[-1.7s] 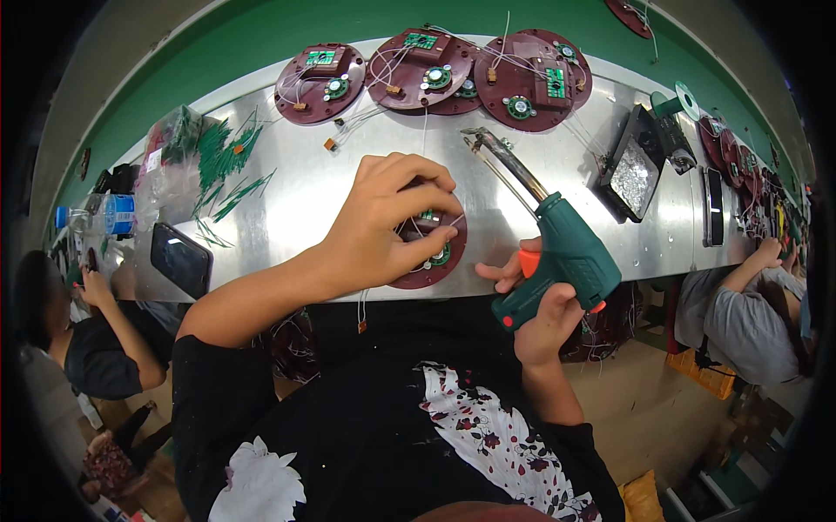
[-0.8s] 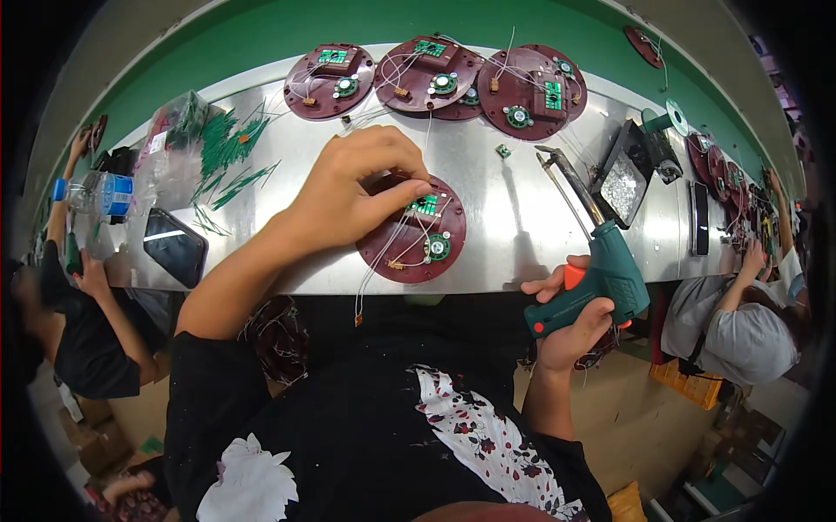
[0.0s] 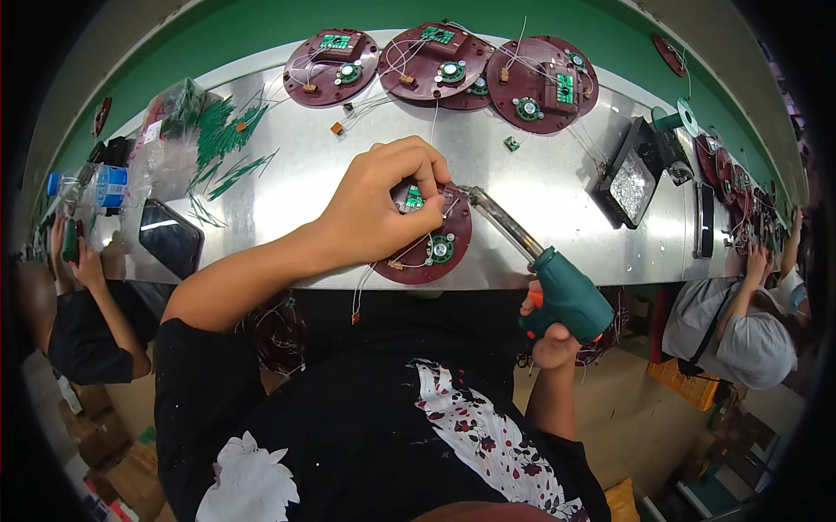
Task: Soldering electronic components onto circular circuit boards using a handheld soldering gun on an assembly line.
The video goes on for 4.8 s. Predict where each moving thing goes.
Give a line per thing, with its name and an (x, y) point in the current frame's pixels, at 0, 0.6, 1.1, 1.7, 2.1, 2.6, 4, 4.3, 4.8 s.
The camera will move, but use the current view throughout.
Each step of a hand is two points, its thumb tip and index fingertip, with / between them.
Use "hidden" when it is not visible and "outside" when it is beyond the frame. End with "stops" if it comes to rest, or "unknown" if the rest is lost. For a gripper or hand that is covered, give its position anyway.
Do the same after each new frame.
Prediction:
green soldering gun: (559, 283) (553, 288) (552, 287) (582, 279) (599, 282) (619, 288) (631, 295) (636, 296) (623, 282)
maroon round circuit board: (422, 235) (424, 234) (425, 232) (426, 237) (432, 250) (443, 275) outside stops
maroon round circuit board: (332, 67) (332, 67) (332, 67) (332, 67) (332, 67) (332, 67) (284, 77) (332, 182) (443, 222)
left hand: (434, 203)/(421, 196) (436, 203)/(421, 197) (436, 204)/(422, 197) (436, 203)/(422, 197) (430, 203)/(421, 191) (411, 268)/(442, 182) (286, 67)/(283, 21) (331, 156)/(324, 108) (265, 167)/(259, 156)
right hand: (557, 333)/(533, 281) (549, 328)/(523, 295) (544, 330)/(525, 293) (579, 337)/(549, 269) (593, 339)/(571, 268) (614, 339)/(600, 269) (624, 342)/(606, 278) (628, 341)/(610, 278) (622, 334)/(594, 271)

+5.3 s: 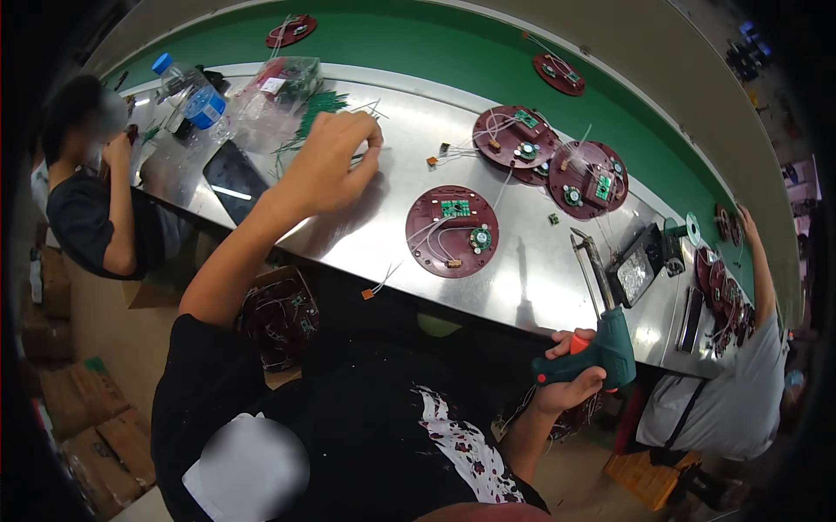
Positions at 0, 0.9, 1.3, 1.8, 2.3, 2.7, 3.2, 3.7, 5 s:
green soldering gun: (609, 338) (553, 325) (554, 327) (566, 331) (554, 334) (562, 336) (552, 331) (551, 331) (559, 320)
left hand: (372, 157)/(373, 150) (477, 232)/(480, 223) (484, 233)/(488, 223) stops
right hand: (601, 376)/(580, 329) (541, 359)/(540, 316) (539, 358)/(543, 315) (548, 366)/(543, 325) (536, 362)/(537, 323) (543, 370)/(539, 328) (537, 364)/(543, 316) (529, 366)/(533, 328) (540, 358)/(542, 325)

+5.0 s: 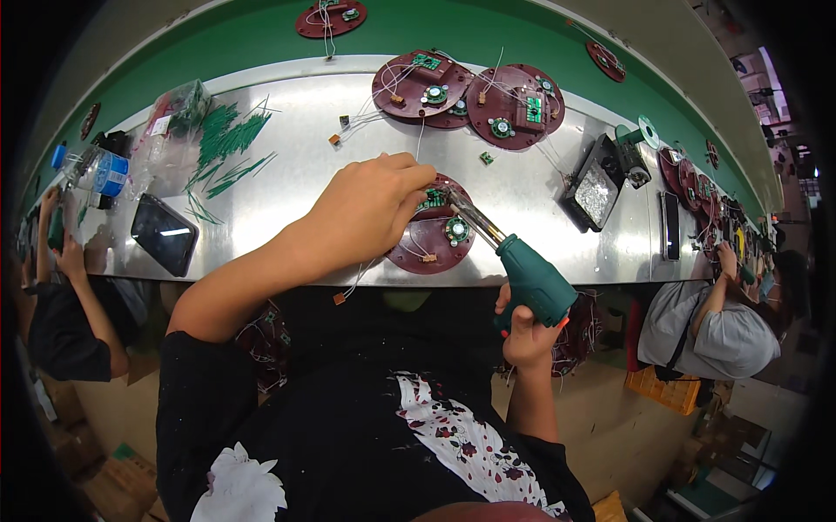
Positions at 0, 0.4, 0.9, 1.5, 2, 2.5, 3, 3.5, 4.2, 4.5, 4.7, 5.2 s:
green soldering gun: (525, 268) (559, 265) (565, 261) (563, 261) (568, 261) (569, 253) (575, 250) (570, 254) (554, 271) (555, 274) (554, 279) (574, 267)
maroon round circuit board: (330, 17) (330, 17) (330, 17) (416, 11) (388, 0) (326, 83) (320, 87) stops
left hand: (415, 195)/(420, 184) (419, 195)/(423, 188) (419, 196)/(418, 185) (432, 42)/(412, 14) (403, 20)/outside (346, 91)/(328, 47) (412, 198)/(388, 200) (440, 195)/(428, 191) (436, 215)/(423, 211) stops
right hand: (512, 316)/(509, 276) (561, 310)/(532, 266) (569, 301)/(542, 255) (566, 303)/(535, 261) (562, 295)/(539, 259) (566, 284)/(543, 256) (571, 280)/(545, 256) (569, 290)/(542, 255) (558, 313)/(530, 275) (555, 315)/(530, 274) (553, 317)/(531, 276) (581, 305)/(543, 270)

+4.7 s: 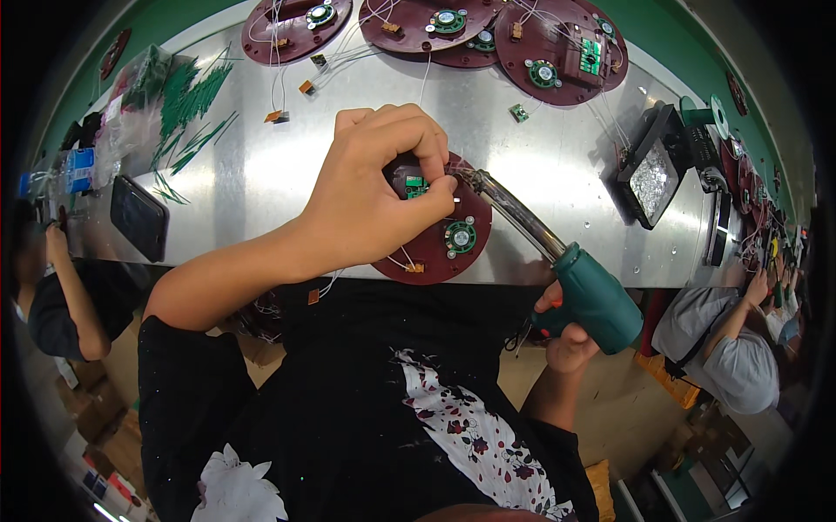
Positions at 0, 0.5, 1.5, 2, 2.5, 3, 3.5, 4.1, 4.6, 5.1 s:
green soldering gun: (585, 282) (613, 275) (652, 312) (641, 305) (651, 312) (648, 298) (622, 266) (624, 263) (575, 262) (524, 267)
maroon round circuit board: (432, 222) (432, 222) (419, 238) outside hidden hidden hidden hidden hidden hidden
maroon round circuit board: (297, 23) (297, 23) (297, 23) (297, 23) (299, 10) (338, 188) (376, 199) stops
left hand: (439, 189)/(422, 184) (440, 189)/(421, 178) (433, 210)/(436, 157) unknown
right hand: (574, 337)/(558, 267) (611, 332)/(574, 263) (613, 318)/(631, 294) (606, 312)/(619, 280) (614, 318)/(626, 283) (609, 308)/(620, 267) (575, 288)/(586, 239) (583, 284)/(590, 238) (549, 321)/(542, 246) (500, 320)/(495, 270)

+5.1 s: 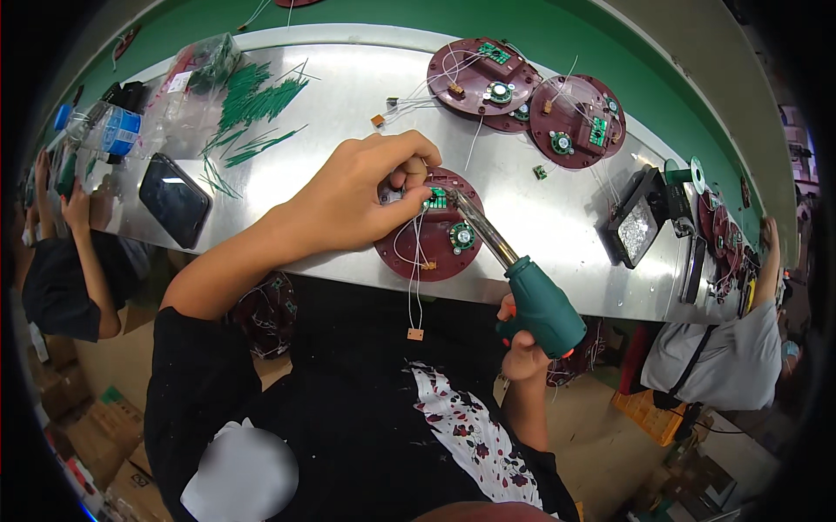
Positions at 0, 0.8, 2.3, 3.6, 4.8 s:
green soldering gun: (536, 294) (536, 298) (574, 292) (551, 281) (564, 284)
left hand: (423, 191)/(430, 169) (425, 191)/(430, 170) (439, 189)/(438, 171) (430, 206)/(416, 201) (432, 207)/(412, 198)
right hand: (518, 333)/(509, 297) (512, 332)/(507, 303) (567, 339)/(544, 286) (551, 334)/(526, 279) (557, 336)/(539, 271)

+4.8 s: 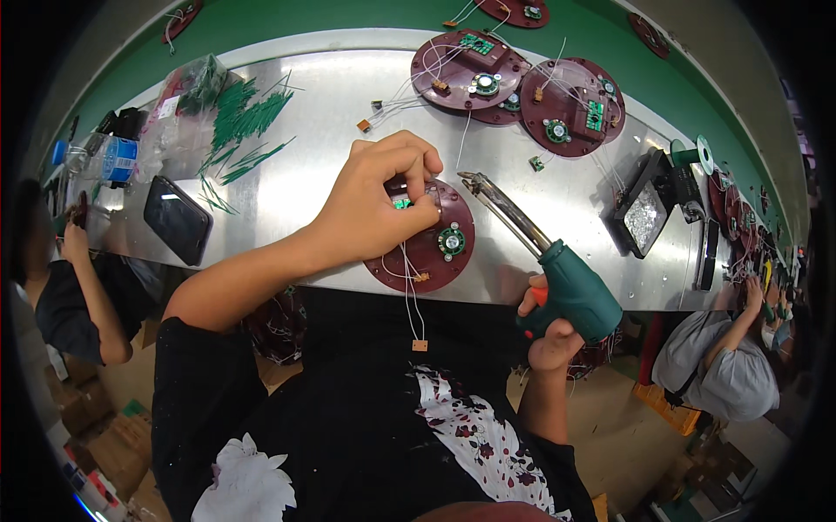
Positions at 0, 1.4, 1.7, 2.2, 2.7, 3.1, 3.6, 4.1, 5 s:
green soldering gun: (570, 279) (604, 286) (621, 308) (644, 328) (630, 302) (613, 258) (619, 264) (578, 280) (555, 283)
maroon round circuit board: (421, 239) outside outside stops
maroon round circuit board: (513, 8) (513, 8) (513, 8) outside (450, 201) (440, 213) stops
left hand: (426, 207)/(404, 200) (413, 25)/outside (559, 22)/outside unknown
right hand: (563, 335)/(544, 265) (606, 336)/(573, 272) (619, 355)/(586, 290) (638, 377)/(612, 310) (628, 341)/(598, 277) (621, 305)/(580, 249) (619, 311)/(579, 253) (566, 332)/(548, 270) (536, 328)/(531, 281)

